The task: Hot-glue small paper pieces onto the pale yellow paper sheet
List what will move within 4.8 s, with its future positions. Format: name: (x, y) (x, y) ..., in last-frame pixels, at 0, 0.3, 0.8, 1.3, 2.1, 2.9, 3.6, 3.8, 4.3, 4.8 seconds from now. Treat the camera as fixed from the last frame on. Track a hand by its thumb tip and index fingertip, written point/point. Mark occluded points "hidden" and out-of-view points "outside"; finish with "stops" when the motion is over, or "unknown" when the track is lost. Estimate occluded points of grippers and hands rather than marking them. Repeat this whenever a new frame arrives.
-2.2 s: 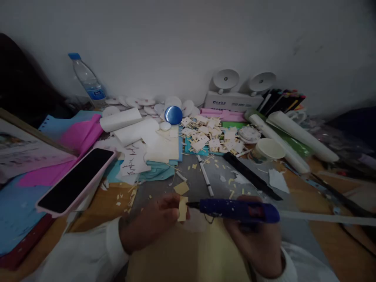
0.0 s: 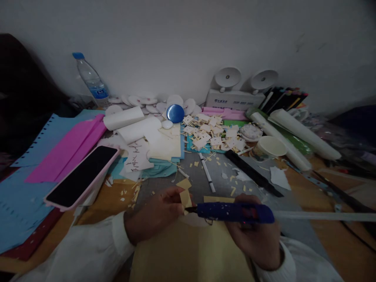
blue hot glue gun: (235, 212) (236, 213) (238, 212) (239, 211) (241, 210) (242, 210) (241, 209) (242, 209) (240, 210) (239, 210)
left hand: (188, 209)/(188, 197) (189, 208)/(189, 198) (191, 208)/(189, 198) (189, 212)/(190, 202) (189, 213)/(189, 211) (189, 214)/(190, 208) (190, 216)/(192, 206) stops

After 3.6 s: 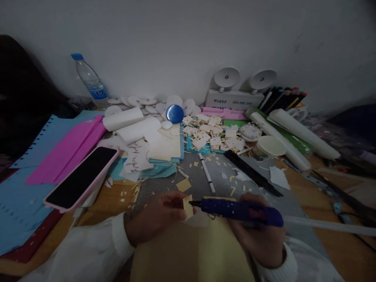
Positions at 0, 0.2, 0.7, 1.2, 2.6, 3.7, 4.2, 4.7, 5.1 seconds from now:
blue hot glue gun: (241, 210) (241, 210) (240, 211) (238, 211) (239, 213) hidden (346, 231) stops
small yellow paper square: (188, 207) (188, 207) (188, 207) (187, 206) hidden (191, 216) (193, 217) (192, 214) (193, 214)
small white paper piece: (198, 218) (198, 218) (198, 218) (198, 218) (198, 218) (198, 218) (198, 218) (194, 214) (192, 212)

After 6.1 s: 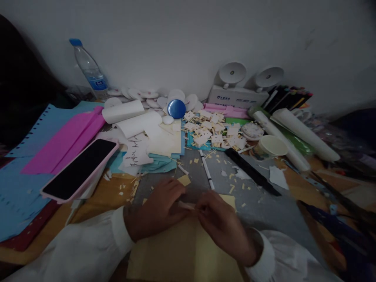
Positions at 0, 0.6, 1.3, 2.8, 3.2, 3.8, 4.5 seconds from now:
blue hot glue gun: (341, 231) (341, 231) (341, 231) hidden hidden (229, 199) (226, 203)
small yellow paper square: (191, 207) (193, 206) (193, 207) hidden hidden (187, 197) (187, 197)
small white paper piece: (187, 206) (194, 206) (191, 207) (182, 216) (187, 202) (188, 196) (188, 197)
left hand: (192, 210)/(186, 201) (194, 211)/(197, 203) (189, 205)/(184, 207) (176, 254)/(187, 225) (186, 235)/(194, 210) (187, 230)/(192, 212) (187, 232)/(193, 209)

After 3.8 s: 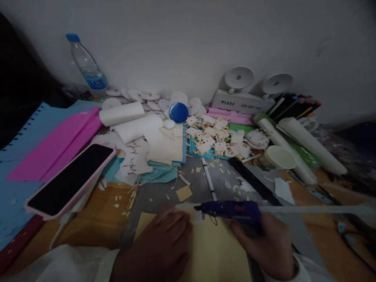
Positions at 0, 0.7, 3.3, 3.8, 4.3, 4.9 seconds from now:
blue hot glue gun: (231, 210) (228, 214) hidden (356, 253) stops
small yellow paper square: (189, 211) (189, 212) hidden (193, 222) (196, 244) (196, 247)
small white paper piece: (190, 211) (190, 212) (193, 219) (195, 222) (198, 241) (198, 245)
left hand: (189, 252)/(195, 230) (189, 254)/(195, 227) (180, 221)/(185, 218) (195, 232)/(197, 219) (195, 249)/(193, 243) (192, 242)/(193, 233)

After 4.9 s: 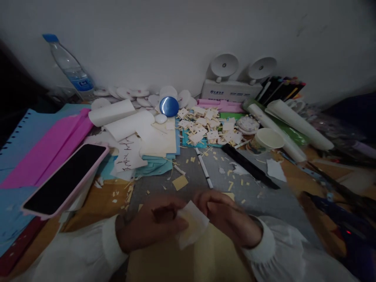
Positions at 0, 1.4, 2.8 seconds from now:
small white paper piece: (192, 225) (190, 215) (186, 218)
left hand: (187, 224)/(188, 216) (185, 214)/(181, 217) (183, 210)/(181, 212)
right hand: (207, 205)/(205, 216) (193, 210)/(197, 213) (187, 213)/(195, 214)

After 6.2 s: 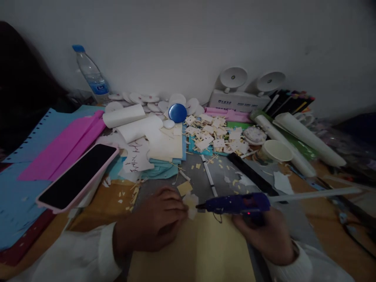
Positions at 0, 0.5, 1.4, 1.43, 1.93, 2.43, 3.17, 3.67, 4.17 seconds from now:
blue hot glue gun: (238, 204) (228, 215) (226, 216) (226, 216) (228, 212) (237, 207) hidden hidden (358, 242)
left hand: (181, 220)/(194, 218) (178, 222)/(194, 218) (177, 223)/(193, 218) (177, 223)/(193, 218) (177, 223)/(194, 218) (177, 223)/(193, 219) (185, 205)/(193, 198) (191, 197)/(190, 200) (184, 199)/(181, 201)
right hand: (236, 207)/(239, 208) (232, 212)/(232, 206) (232, 211)/(231, 212) (232, 211)/(231, 212) (234, 209)/(233, 210) (236, 207)/(239, 203) unknown

